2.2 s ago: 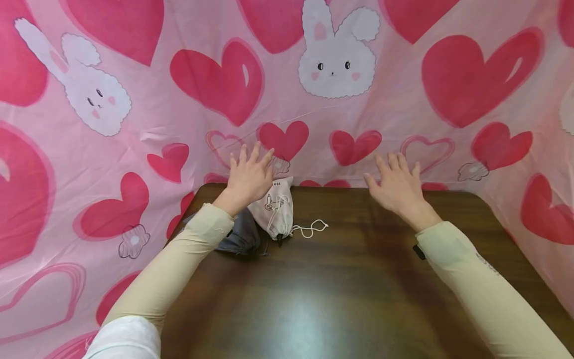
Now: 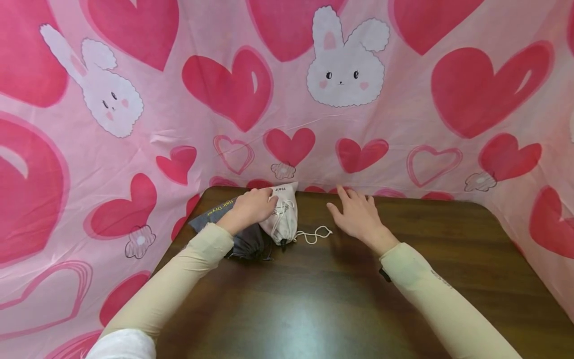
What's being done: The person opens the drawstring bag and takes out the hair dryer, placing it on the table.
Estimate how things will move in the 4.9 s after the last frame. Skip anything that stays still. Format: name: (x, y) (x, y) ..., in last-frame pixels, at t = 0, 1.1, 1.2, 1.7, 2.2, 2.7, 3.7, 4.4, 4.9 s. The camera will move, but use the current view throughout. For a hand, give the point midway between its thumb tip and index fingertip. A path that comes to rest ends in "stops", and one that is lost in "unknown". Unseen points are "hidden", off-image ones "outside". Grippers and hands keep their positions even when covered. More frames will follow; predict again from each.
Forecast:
left hand: (274, 195) (270, 227) (271, 230) (274, 237) (274, 237) (274, 237) (282, 239) (290, 240) (292, 244)
right hand: (335, 196) (316, 212) (313, 214) (302, 227) (298, 235) (298, 238) (304, 237) (310, 239) (315, 241)

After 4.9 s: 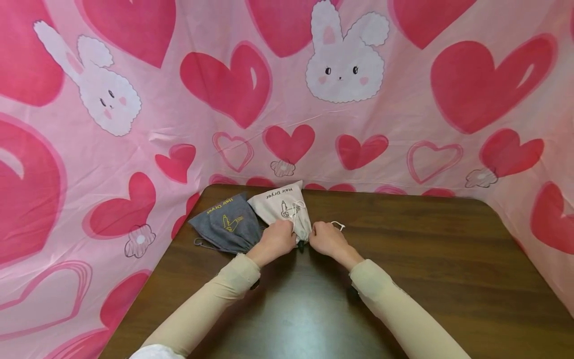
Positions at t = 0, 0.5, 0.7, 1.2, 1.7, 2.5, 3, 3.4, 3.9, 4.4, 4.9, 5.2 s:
white drawstring bag: (285, 208) (288, 211) (289, 211) (291, 212) (295, 214) stops
left hand: (292, 240) (298, 241) (300, 241) (303, 243) (306, 245) (303, 244) (292, 244) (280, 248) (277, 246) (306, 256) (302, 252) (304, 252)
right hand: (314, 238) (320, 239) (321, 240) (325, 242) (329, 245) (330, 246) (330, 246) (329, 246) (329, 246) (328, 244) (327, 247) (328, 249)

